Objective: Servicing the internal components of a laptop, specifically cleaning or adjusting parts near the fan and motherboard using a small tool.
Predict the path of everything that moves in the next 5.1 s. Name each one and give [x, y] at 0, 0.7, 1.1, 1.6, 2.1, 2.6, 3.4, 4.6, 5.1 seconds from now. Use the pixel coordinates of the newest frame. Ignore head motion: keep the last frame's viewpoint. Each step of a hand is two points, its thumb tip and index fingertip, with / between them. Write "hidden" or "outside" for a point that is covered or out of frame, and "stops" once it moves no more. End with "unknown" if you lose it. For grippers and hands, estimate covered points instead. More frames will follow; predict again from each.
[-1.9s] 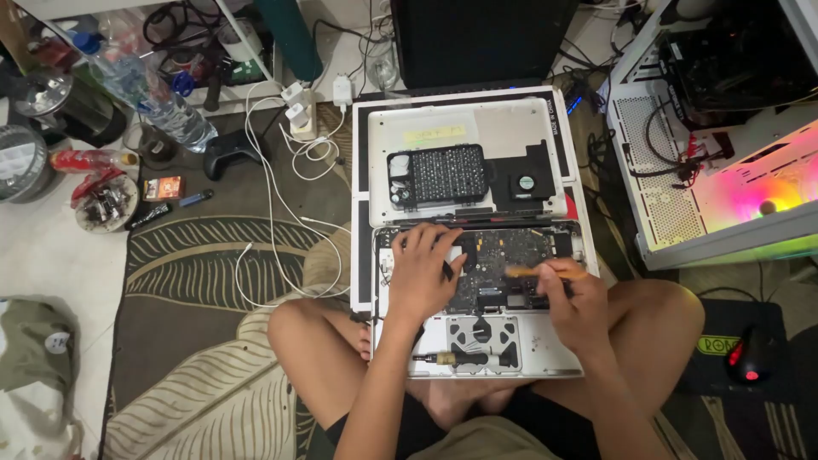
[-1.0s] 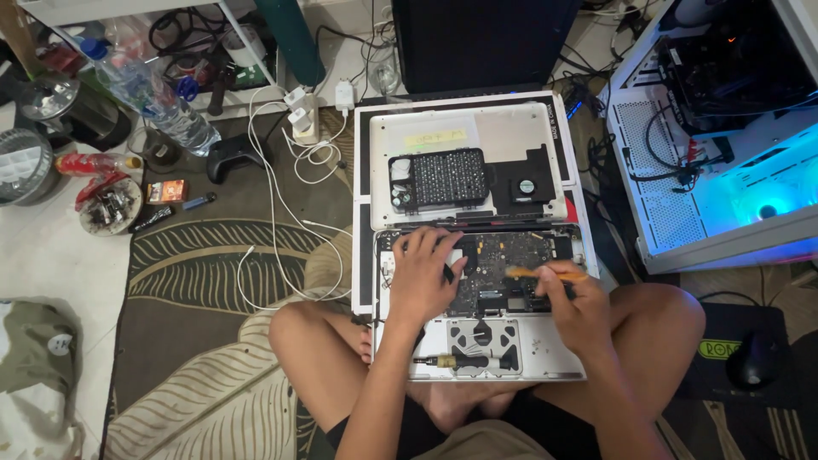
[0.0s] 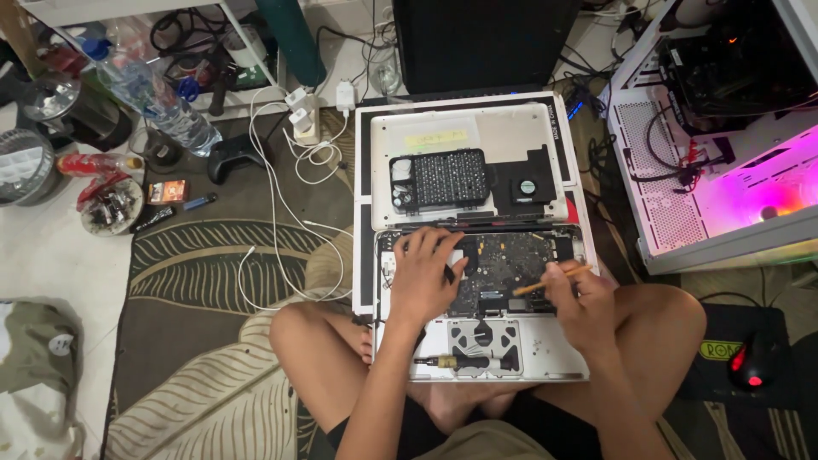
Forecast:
small orange-handled brush: [552, 280] [559, 279] [566, 267] [569, 269] stops
right hand: [551, 269]/[543, 284] [561, 265]/[551, 281] [568, 260]/[554, 277] [569, 259]/[557, 276] [571, 256]/[560, 278] [573, 257]/[559, 279] [568, 257]/[556, 272] stops

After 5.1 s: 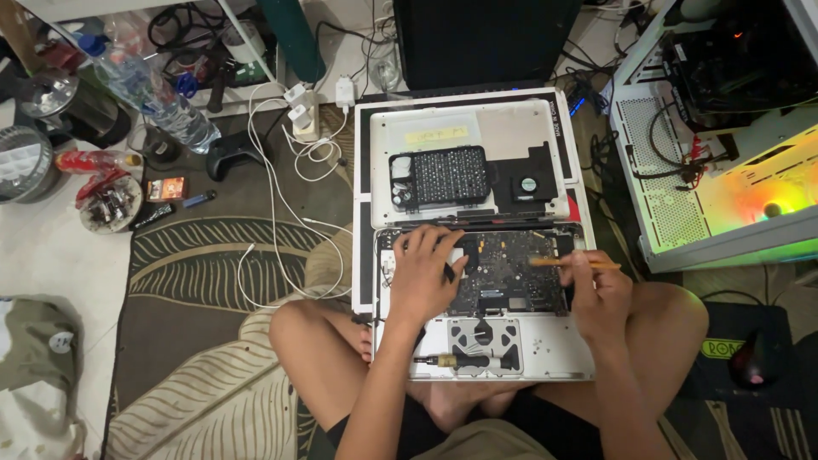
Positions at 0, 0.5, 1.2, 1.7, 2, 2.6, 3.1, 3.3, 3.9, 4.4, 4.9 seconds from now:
small orange-handled brush: [574, 263] [570, 267] [560, 272] stops
right hand: [576, 254]/[560, 267] [570, 256]/[556, 270] [566, 257]/[551, 276] [563, 256]/[547, 277] [562, 259]/[547, 280] [562, 259]/[548, 271] [565, 256]/[550, 282] [565, 255]/[549, 280] [563, 259]/[549, 271] stops

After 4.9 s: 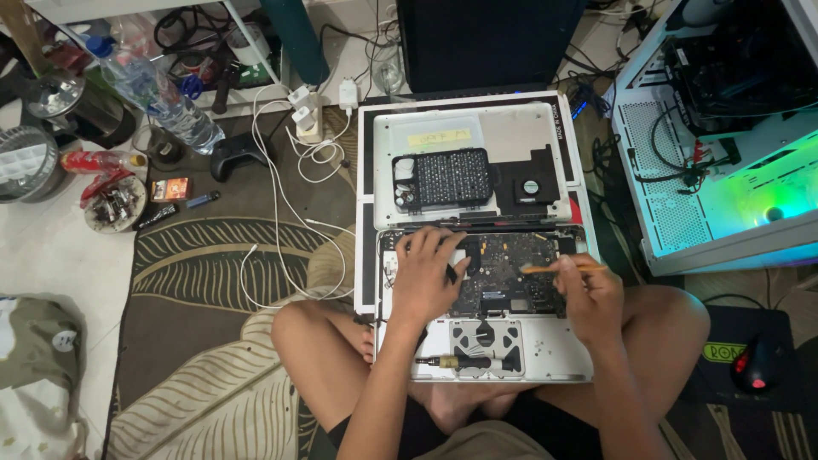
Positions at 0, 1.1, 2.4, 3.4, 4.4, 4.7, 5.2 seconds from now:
small orange-handled brush: [564, 268] [563, 271] [560, 278] [508, 293] [509, 295] [509, 295] [514, 287]
right hand: [566, 257]/[550, 274] [566, 259]/[551, 275] [563, 265]/[550, 283] [506, 284]/[496, 303] [507, 289]/[495, 304] [510, 286]/[498, 302] [518, 281]/[505, 298]

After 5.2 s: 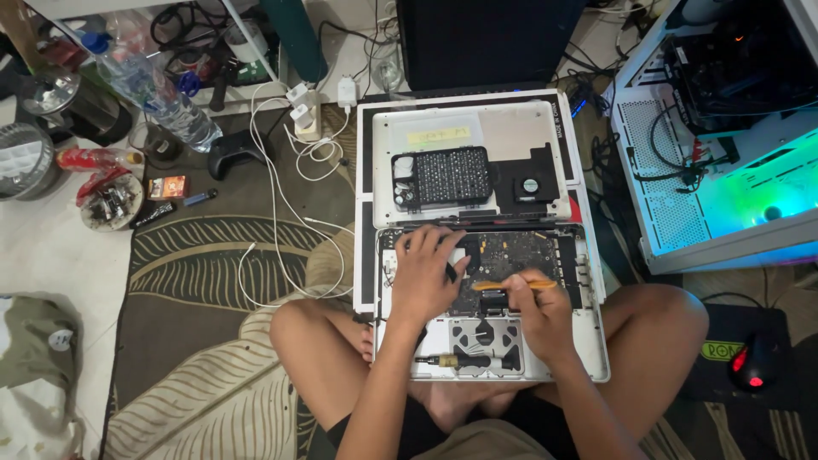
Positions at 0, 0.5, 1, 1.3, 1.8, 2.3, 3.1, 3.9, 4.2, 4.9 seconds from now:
small orange-handled brush: [514, 285] [513, 290] [509, 286] [502, 291] [495, 294] [488, 298] [481, 303] [494, 298] [502, 292] [509, 293]
right hand: [517, 279]/[504, 297] [515, 282]/[501, 301] [511, 283]/[498, 300] [504, 285]/[492, 301] [493, 288]/[484, 304] [487, 292]/[478, 308] [479, 299]/[472, 313] [493, 289]/[486, 311] [500, 285]/[491, 305] [509, 281]/[498, 301]

